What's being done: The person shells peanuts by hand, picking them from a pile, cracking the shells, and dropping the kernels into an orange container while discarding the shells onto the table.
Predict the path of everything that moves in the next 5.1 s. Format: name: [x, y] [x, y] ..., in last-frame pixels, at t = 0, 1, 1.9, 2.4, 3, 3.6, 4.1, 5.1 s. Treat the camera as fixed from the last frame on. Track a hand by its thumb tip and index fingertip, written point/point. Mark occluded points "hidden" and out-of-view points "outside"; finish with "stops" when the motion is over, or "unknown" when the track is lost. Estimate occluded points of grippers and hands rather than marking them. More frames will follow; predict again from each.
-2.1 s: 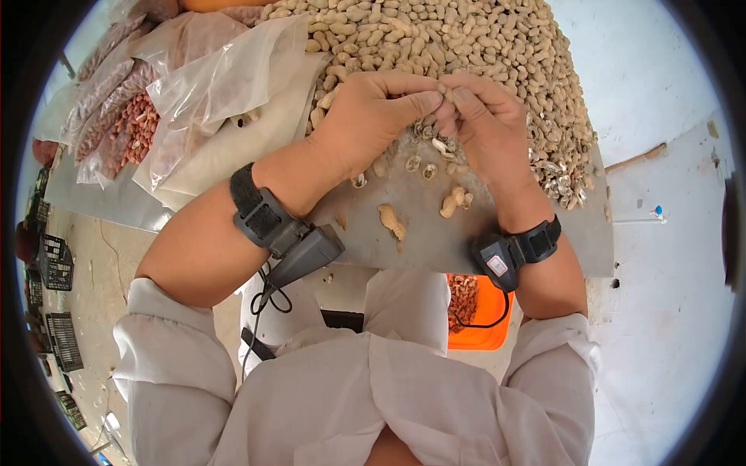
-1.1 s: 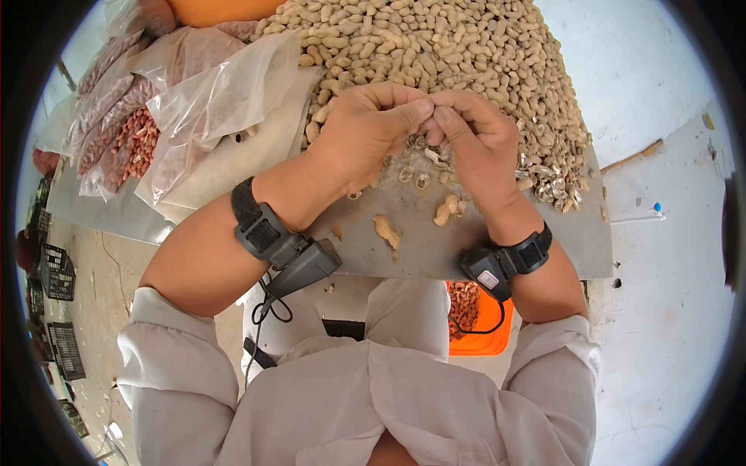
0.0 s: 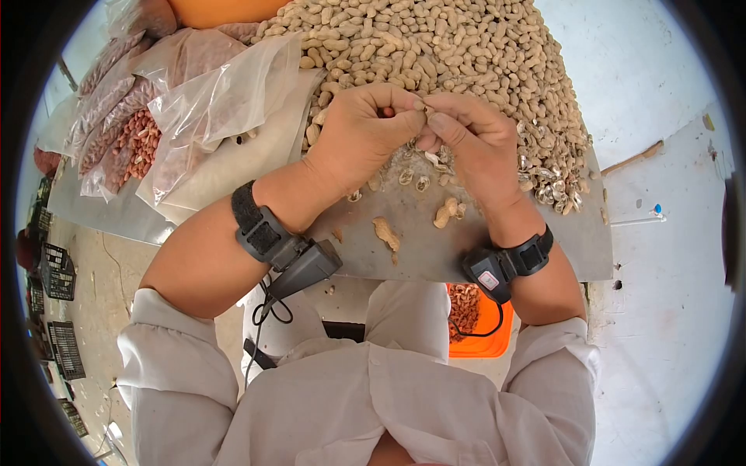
peanut in its shell: hidden hidden hidden [433, 110] [426, 117] [427, 102] [410, 101] hidden
handful of red peanut kernels: [386, 112] [396, 125] [369, 102] [379, 110] [392, 121] [387, 108] [393, 123] [355, 93]
left hand: [424, 115]/[428, 121] [406, 109]/[412, 119] [377, 76]/[396, 84] [413, 103]/[418, 101] [425, 128]/[424, 123] [417, 102]/[423, 104] [401, 98]/[404, 113] [361, 61]/[386, 69]
right hand: [440, 115]/[426, 103] [430, 117]/[420, 109] [391, 179]/[382, 170] [447, 106]/[434, 99] [436, 116]/[427, 111] [451, 104]/[438, 97] [428, 120]/[422, 108] [394, 176]/[376, 165]

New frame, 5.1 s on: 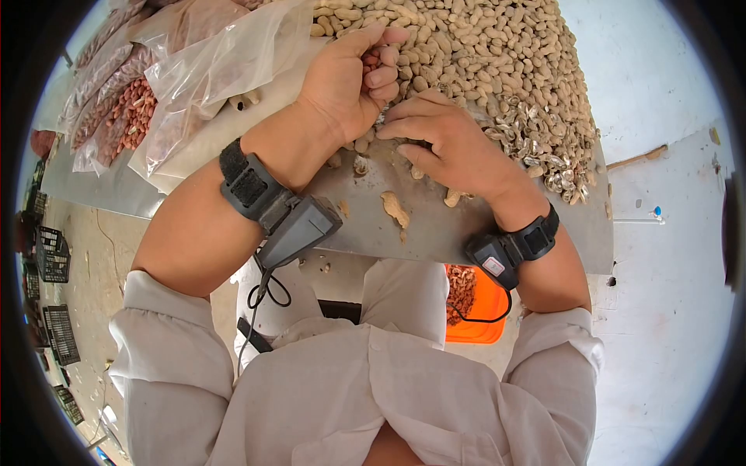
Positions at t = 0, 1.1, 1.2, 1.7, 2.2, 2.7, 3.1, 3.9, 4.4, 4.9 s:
peanut in its shell: hidden [448, 78] [451, 78] [452, 77] [446, 89] [460, 90] [453, 88] [449, 88] [458, 87] hidden
handful of red peanut kernels: [371, 59] [402, 76] [403, 74] [400, 77] [408, 84] [413, 88] [417, 91] [421, 107] [413, 101] hidden
left hand: [379, 27]/[405, 38] [449, 90]/[448, 84] [452, 86]/[451, 81] [451, 84]/[456, 79] [442, 89]/[447, 84] [452, 93]/[459, 92] [452, 97]/[454, 93] [440, 91]/[445, 90] [425, 80]/[440, 84] [367, 12]/[386, 16]
right hand: [407, 149]/[388, 137] [457, 85]/[446, 71] [461, 84]/[448, 69] [463, 84]/[451, 71] [457, 93]/[448, 84] [471, 91]/[454, 78] [468, 87]/[458, 78] [465, 82]/[451, 78] [479, 77]/[466, 73] [393, 139]/[378, 126]

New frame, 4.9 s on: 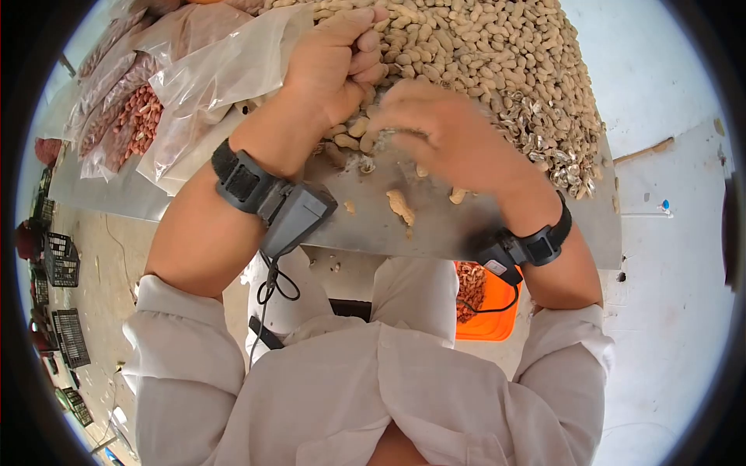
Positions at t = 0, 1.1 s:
left hand: [365, 13]/[384, 17] [427, 69]/[429, 63]
right hand: [396, 138]/[381, 125] [444, 77]/[438, 68]

